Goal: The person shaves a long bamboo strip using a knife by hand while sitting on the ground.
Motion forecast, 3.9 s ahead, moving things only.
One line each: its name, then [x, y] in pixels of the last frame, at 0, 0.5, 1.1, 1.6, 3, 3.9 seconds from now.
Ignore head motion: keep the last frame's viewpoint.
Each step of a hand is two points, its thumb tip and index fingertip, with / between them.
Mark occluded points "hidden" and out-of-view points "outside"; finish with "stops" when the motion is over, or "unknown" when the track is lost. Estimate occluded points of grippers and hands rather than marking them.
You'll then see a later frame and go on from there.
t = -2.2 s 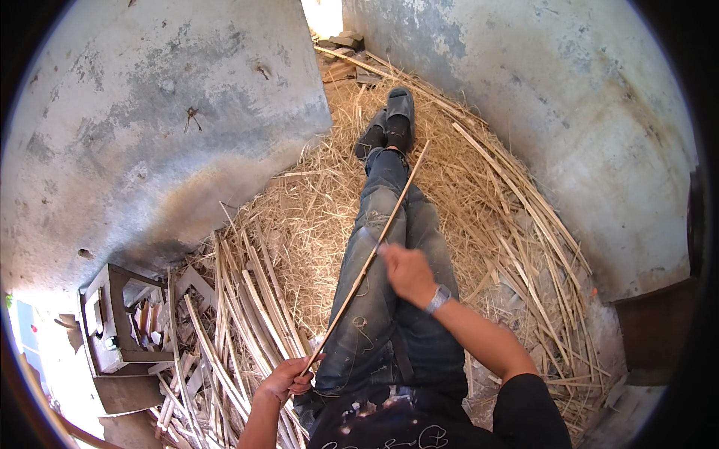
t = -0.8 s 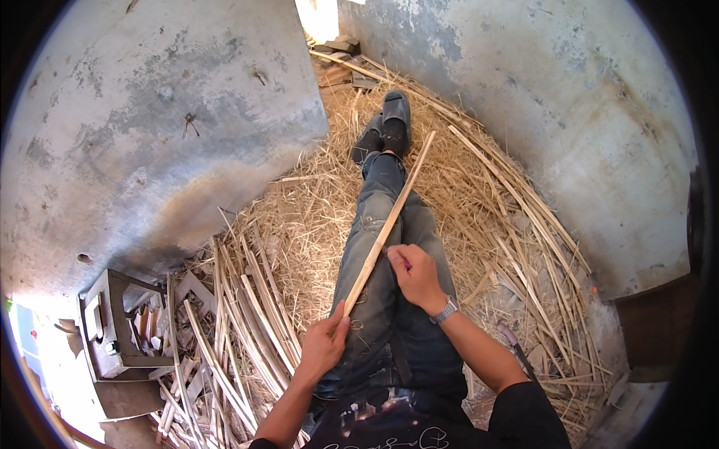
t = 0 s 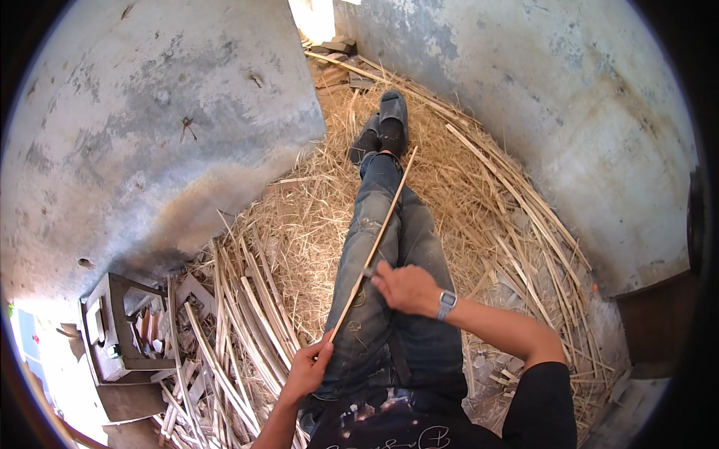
long bamboo strip: [348, 305] [328, 330] [324, 333] [319, 333] [340, 317] [342, 320]
pink-handled knife: [376, 276] [378, 257] [380, 243] [392, 235] [417, 226] [378, 278]
left hand: [331, 346]/[331, 336] [306, 366]/[306, 380] [306, 367]/[306, 358] [293, 370]/[292, 387] [341, 333]/[333, 313] [347, 329]/[337, 311]
right hand: [378, 277]/[390, 271] [380, 256]/[392, 252] [380, 248]/[393, 245] [394, 233]/[406, 233] [416, 222]/[420, 229] [369, 284]/[392, 282]

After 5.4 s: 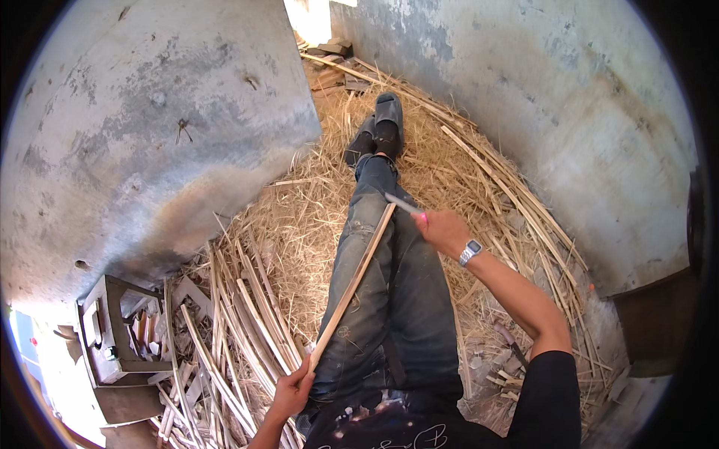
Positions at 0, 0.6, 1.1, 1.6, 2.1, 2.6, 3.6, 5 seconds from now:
long bamboo strip: [312, 361] [311, 361] [312, 362] [314, 366] [311, 365] [308, 361] [312, 361] [339, 310]
pink-handled knife: [418, 213] [382, 281] [391, 247] [403, 231] [373, 271] [405, 221] [398, 228] [374, 292]
left hand: [311, 376]/[307, 358] [316, 374]/[307, 354] [317, 373]/[306, 351] [316, 375]/[307, 357] [307, 372]/[309, 387] [308, 374]/[301, 356] [316, 371]/[307, 352] [341, 324]/[330, 304]
right hand: [408, 225]/[426, 237] [380, 281]/[400, 281] [383, 254]/[403, 259] [396, 239]/[412, 245] [372, 269]/[395, 272] [406, 213]/[408, 226] [394, 226]/[406, 244] [375, 282]/[392, 291]

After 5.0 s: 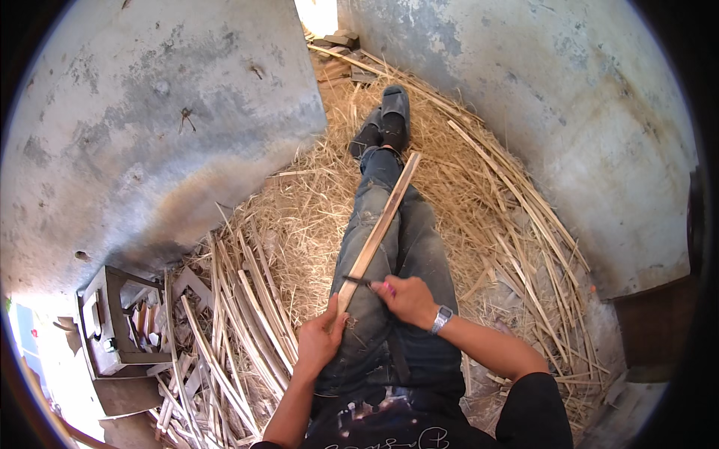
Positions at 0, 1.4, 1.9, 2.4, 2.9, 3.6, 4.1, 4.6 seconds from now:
long bamboo strip: [343, 303] [326, 325] [323, 327] [323, 331] [318, 338] stops
pink-handled knife: [380, 286] [372, 257] [367, 279] [411, 197] [390, 268] [397, 239] [395, 235] [421, 195]
left hand: [345, 318]/[334, 298] [313, 336]/[311, 354] [312, 341]/[309, 358] [319, 348]/[318, 333] [321, 350]/[311, 331] [314, 350]/[306, 332] stops
right hand: [381, 276]/[397, 286] [373, 247]/[392, 252] [365, 271]/[386, 273] [389, 208]/[414, 213] [387, 264]/[404, 267] [398, 234]/[414, 239] [393, 234]/[411, 234] [420, 198]/[419, 214]

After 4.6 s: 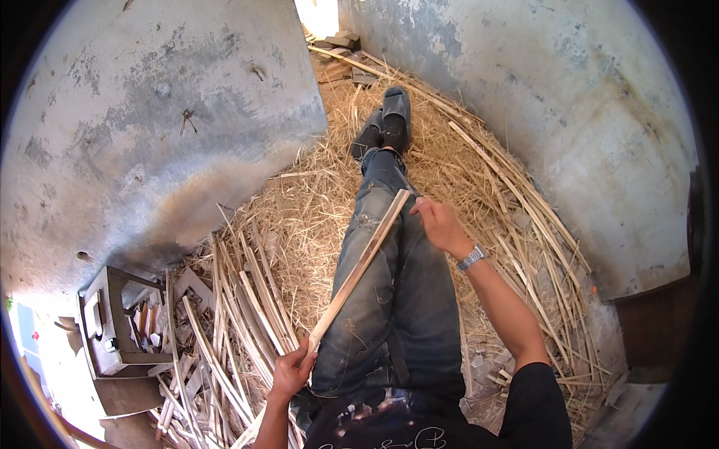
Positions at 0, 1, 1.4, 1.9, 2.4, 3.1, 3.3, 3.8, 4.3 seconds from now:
long bamboo strip: [313, 341] [311, 338] [313, 338] [321, 317] [324, 317] [339, 300] [333, 308] [336, 303] [347, 293]
pink-handled knife: [420, 198] [401, 228] [400, 245] [410, 228] [396, 229] [384, 259] [403, 222] [397, 225] [379, 260]
left hand: [313, 356]/[305, 339] [313, 351]/[305, 333] [316, 349]/[307, 332] [324, 339]/[312, 316] [323, 336]/[314, 315] [320, 343]/[311, 323] [309, 364]/[302, 345] [314, 350]/[310, 334] [331, 334]/[325, 320]
right hand: [418, 200]/[418, 216] [400, 223]/[408, 242] [395, 246]/[402, 264] [411, 225]/[412, 239] [395, 223]/[400, 238] [384, 255]/[391, 268] [401, 218]/[407, 232] [396, 222]/[401, 237] [378, 260]/[386, 273]

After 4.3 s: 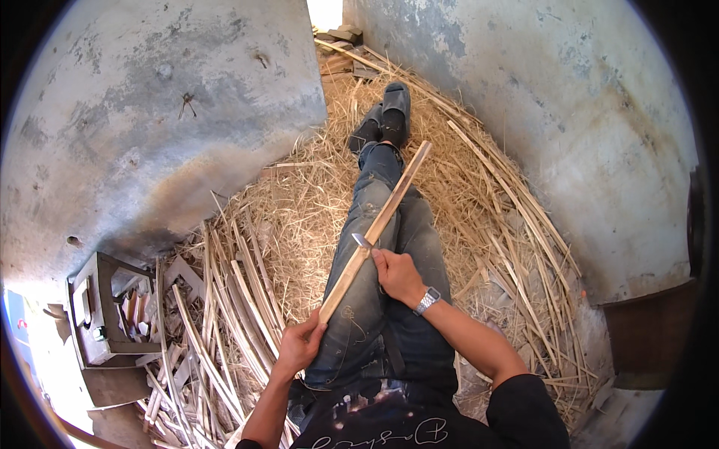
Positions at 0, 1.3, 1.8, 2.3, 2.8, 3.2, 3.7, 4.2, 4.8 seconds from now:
long bamboo strip: [343, 284] [354, 276] [352, 273] stops
pink-handled knife: [376, 253] [375, 258] [378, 231] [387, 250] [361, 299] [519, 202] [380, 255] [482, 233] [369, 266]
left hand: [325, 325]/[319, 311] [336, 317]/[338, 308] [331, 314]/[335, 305] [333, 320]/[330, 306] [336, 318]/[330, 305] stops
right hand: [376, 252]/[383, 266] [374, 258]/[380, 272] [378, 228]/[380, 241] [372, 250]/[382, 261] [353, 301]/[363, 297] [497, 189]/[502, 193] [361, 262]/[363, 252] [462, 233]/[469, 230] [368, 267]/[380, 276]

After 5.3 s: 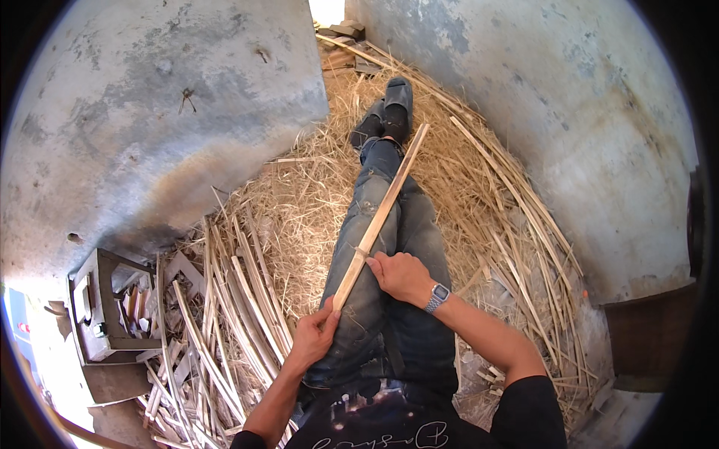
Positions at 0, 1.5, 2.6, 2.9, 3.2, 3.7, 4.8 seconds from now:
long bamboo strip: [356, 266] [358, 265] [355, 257] [369, 242] [378, 236] [385, 249] [379, 235]
pink-handled knife: [372, 259] [389, 242] [404, 242] [404, 241] [406, 243] [409, 244] [400, 229]
left hand: [337, 314]/[336, 310] [338, 314]/[336, 301] [257, 345]/[257, 343] [297, 323]/[289, 310] [319, 315]/[309, 299] [309, 318]/[307, 307] [295, 352]/[289, 338]
right hand: [370, 260]/[384, 267] [380, 252]/[384, 267] [379, 240]/[391, 239] [385, 240]/[391, 237] [389, 242]/[390, 242] [389, 240]/[401, 252] [404, 227]/[412, 241]

